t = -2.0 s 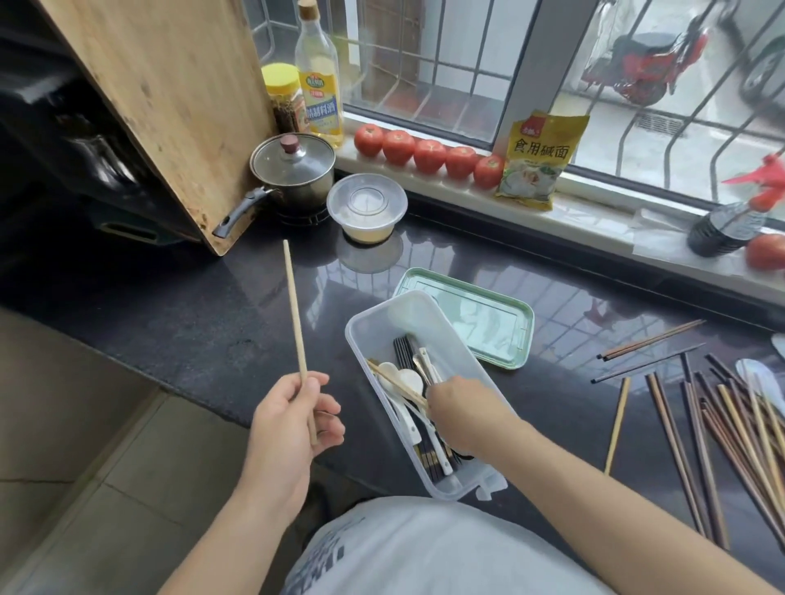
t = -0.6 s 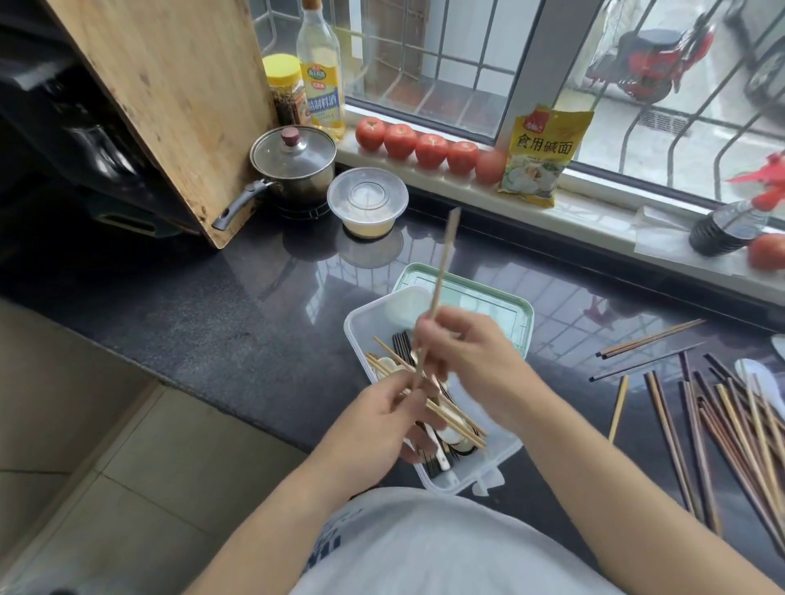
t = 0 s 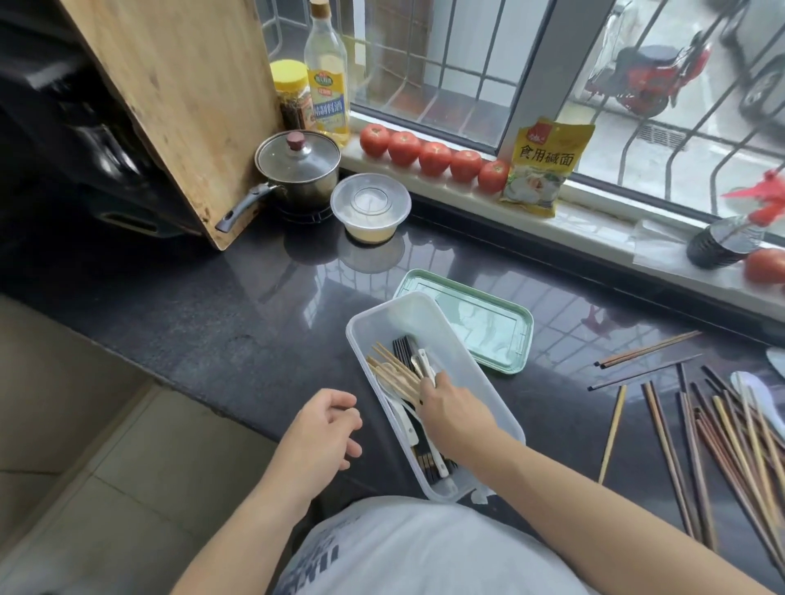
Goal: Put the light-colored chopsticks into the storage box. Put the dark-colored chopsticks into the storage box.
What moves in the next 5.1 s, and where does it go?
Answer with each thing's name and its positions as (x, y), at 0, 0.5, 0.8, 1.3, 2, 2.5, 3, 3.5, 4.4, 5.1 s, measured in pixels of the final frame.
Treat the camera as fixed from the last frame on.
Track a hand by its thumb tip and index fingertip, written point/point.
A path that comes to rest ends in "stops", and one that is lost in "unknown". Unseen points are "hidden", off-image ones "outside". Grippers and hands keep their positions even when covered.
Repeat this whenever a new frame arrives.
translucent plastic storage box: (432, 393) (431, 393) (433, 395) (472, 386) (462, 389) stops
bunch of light bamboo chopsticks: (400, 385) (400, 385) (400, 385) (467, 388) (464, 398) (492, 431) stops
golden-brown wooden chopstick: (612, 433) (612, 433) (612, 433) (612, 433) (612, 433) (612, 433) (610, 439) (643, 456) (577, 386) (608, 433)
left hand: (349, 411)/(358, 400) (396, 408)/(365, 363) (396, 398)/(401, 356) (450, 354)/(476, 331) (430, 363)/(429, 330) (624, 479)/(644, 492) (627, 453)/(607, 451) (635, 465)/(618, 468) (584, 409)/(599, 414) (622, 448)/(649, 464)
right hand: (441, 408)/(433, 394) (439, 396)/(432, 384) (485, 374)/(488, 365) (465, 401)/(461, 371) (472, 392)/(467, 374) (647, 542)/(634, 520) (725, 505)/(724, 497) (666, 459)/(667, 428) (668, 453)/(662, 437) (624, 461)/(620, 453)

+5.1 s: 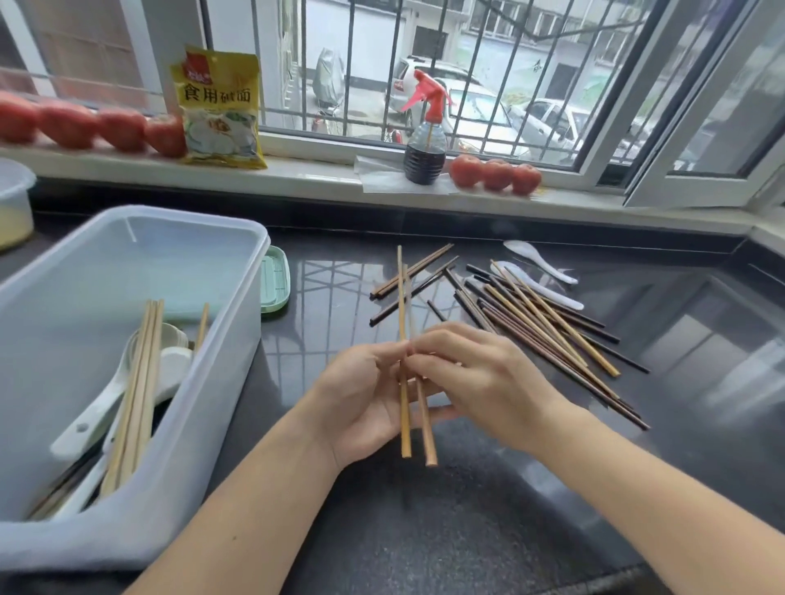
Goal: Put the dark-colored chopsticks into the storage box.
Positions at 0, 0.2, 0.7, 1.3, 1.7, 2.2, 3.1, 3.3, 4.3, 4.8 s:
golden-brown wooden chopstick: (402, 351) (331, 314) (320, 317) (346, 288) (339, 285) hidden hidden hidden hidden hidden
bunch of dark wooden chopsticks: (546, 329) (546, 329) (546, 329) (546, 329) (546, 329) (318, 280) (372, 299) (366, 298) (362, 314) (354, 302)
small bunch of brown and black chopsticks: (413, 280) (413, 280) (408, 279) (458, 205) (412, 264) hidden hidden hidden hidden hidden
dark brown chopstick: hidden hidden hidden hidden hidden hidden hidden hidden (486, 374) (465, 348)
left hand: (413, 346)/(450, 350) (340, 315)/(358, 322) (325, 313)/(345, 315) (359, 294)/(376, 300) (356, 299)/(375, 299) (359, 288)/(367, 294) (399, 320)/(407, 337) (396, 322)/(403, 339) (396, 330)/(404, 322) (382, 320)/(388, 317)
right hand: (426, 365)/(418, 358) (420, 319)/(403, 316) (388, 281)/(399, 274) (436, 201)/(419, 219) (392, 319)/(376, 317) (397, 360)/(386, 342) (407, 356)/(397, 354) (413, 370)/(397, 363) (417, 402)/(414, 405) (489, 356)/(500, 356)

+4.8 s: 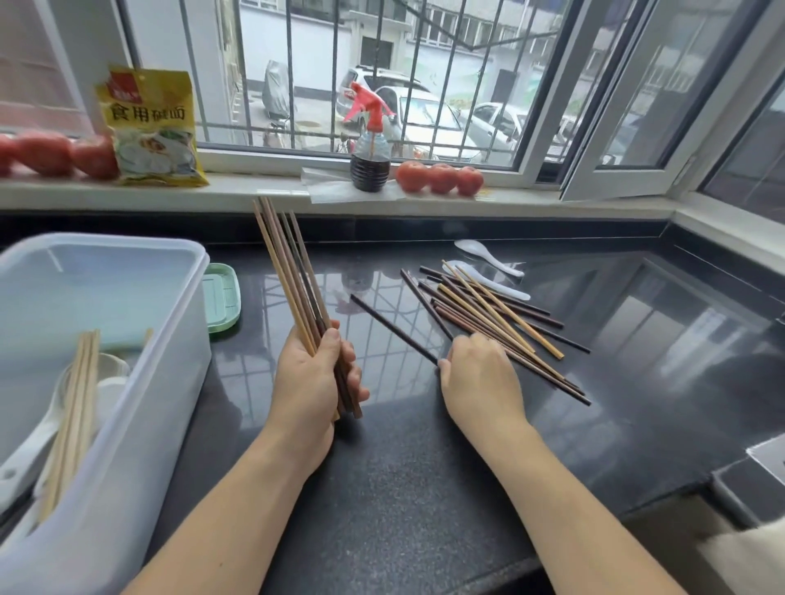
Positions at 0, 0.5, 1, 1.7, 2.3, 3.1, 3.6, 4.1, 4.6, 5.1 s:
bunch of dark wooden chopsticks: (310, 313) (309, 312) (313, 291) (378, 271) (285, 299) (321, 304) (383, 366) (344, 349) (342, 303) (368, 299)
dark brown chopstick: (417, 347) (418, 352) (422, 383) (409, 254) hidden hidden hidden hidden hidden hidden
left hand: (332, 328)/(338, 324) (331, 327)/(338, 325) (336, 314)/(342, 316) (398, 339)/(391, 335) (334, 305)/(330, 325) (346, 330)/(339, 347) (398, 353)/(395, 379) (342, 320)/(389, 326) (388, 325)/(395, 326) (391, 345)/(383, 345)
right hand: (442, 353)/(453, 352) (454, 376)/(457, 371) (471, 385)/(470, 395) (354, 273)/(360, 231) (443, 334)/(441, 325) (449, 374)/(443, 359) (364, 353)/(365, 337) (373, 357)/(344, 315) (402, 367)/(378, 307) (459, 353)/(440, 319)

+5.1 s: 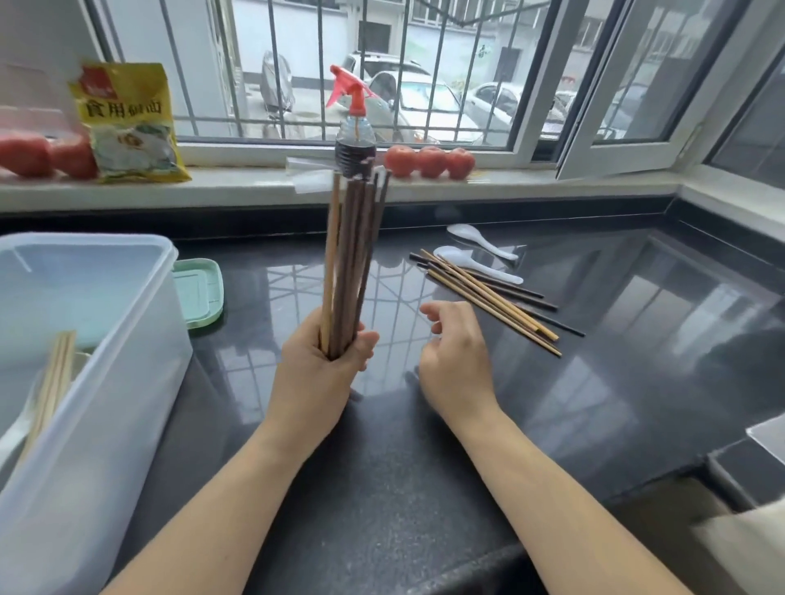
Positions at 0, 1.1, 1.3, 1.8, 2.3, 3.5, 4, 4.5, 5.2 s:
bunch of dark wooden chopsticks: (346, 288) (319, 281) (316, 280) (313, 290) (299, 277) (325, 315) (338, 321) (353, 284) (318, 296)
tan wooden chopstick: (494, 314) (494, 314) (494, 314) (494, 314) (494, 314) (402, 316) hidden hidden hidden
left hand: (369, 334)/(359, 335) (353, 328)/(344, 336) (351, 325)/(344, 334) (344, 321)/(350, 309) (320, 323)/(317, 327) (364, 343)/(363, 338) (378, 364)/(375, 349) (378, 350)/(363, 312) (352, 340)/(340, 347)
right hand: (443, 340)/(422, 306) (520, 308)/(516, 318) (518, 305)/(517, 311) (351, 365)/(337, 358) (389, 349)/(391, 319) (407, 303)/(392, 305) (362, 289)/(314, 257) (297, 263)/(332, 231) (349, 282)/(342, 258)

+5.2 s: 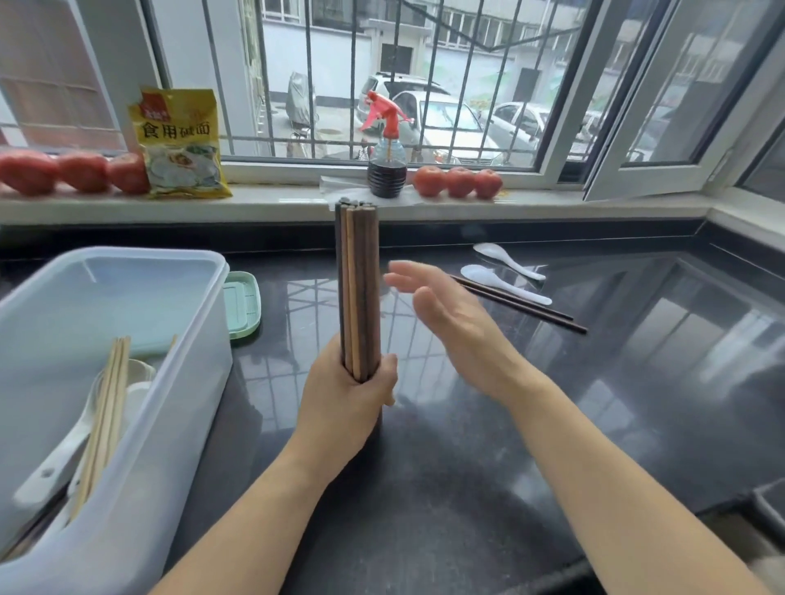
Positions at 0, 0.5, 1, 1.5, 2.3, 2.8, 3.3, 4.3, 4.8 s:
bunch of dark wooden chopsticks: (359, 313) (354, 313) (320, 306) (342, 292) (354, 301) (386, 301) (413, 316) (233, 81) outside
dark brown chopstick: (520, 307) (509, 317) (361, 359) hidden hidden hidden hidden hidden hidden
black-brown chopstick: (510, 297) (510, 297) (510, 297) (499, 294) (402, 316) hidden hidden hidden hidden
left hand: (391, 357)/(379, 364) (383, 354)/(376, 353) (371, 334)/(365, 328) (362, 334)/(349, 344) (399, 347)/(384, 353) (398, 379)/(398, 371) (395, 414)/(363, 319) (51, 286)/outside (48, 280)/(25, 265)
right hand: (393, 301)/(384, 277) (561, 347)/(552, 346) (381, 397)/(371, 406) (556, 319)/(566, 317) (421, 195)/(422, 228) (352, 317)/(370, 258) (374, 319)/(395, 335) (117, 183)/(138, 174) outside

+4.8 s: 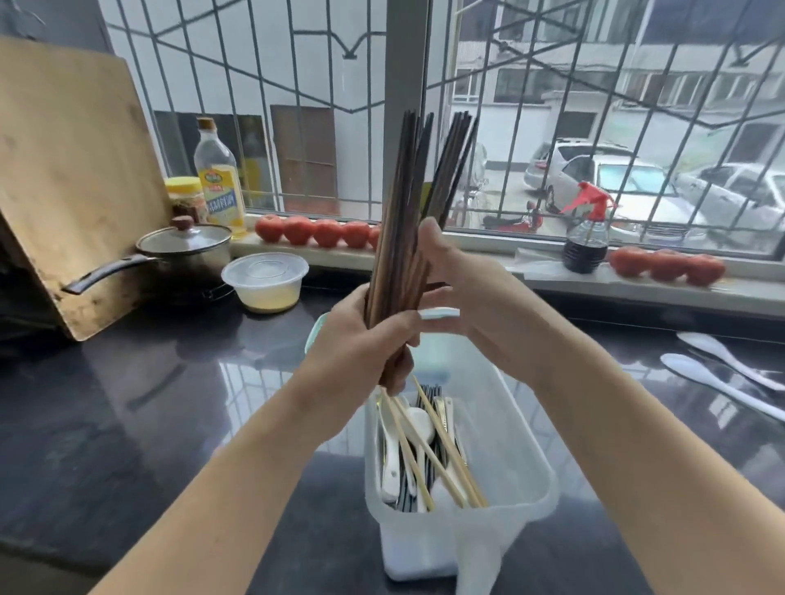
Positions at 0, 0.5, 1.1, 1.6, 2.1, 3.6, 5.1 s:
bunch of dark wooden chopsticks: (399, 252) (387, 258) (379, 243) (422, 246) (410, 247) (375, 240) (384, 239)
dark tapered chopstick: hidden (445, 244) (436, 431) (449, 444) (449, 444) hidden hidden
dark tapered chopstick: hidden hidden hidden (459, 248) (538, 230) hidden hidden
left hand: (421, 321)/(410, 310) (409, 321)/(407, 317) (408, 289)/(407, 290) (431, 311)/(435, 303) (422, 303)/(418, 302) (407, 292)/(396, 298) (413, 290)/(403, 304)
right hand: (408, 231)/(383, 286) (431, 250)/(426, 280) (434, 393)/(448, 396) (438, 269)/(432, 275) (520, 220)/(506, 243) (444, 328)/(461, 354) (437, 395)/(447, 408)

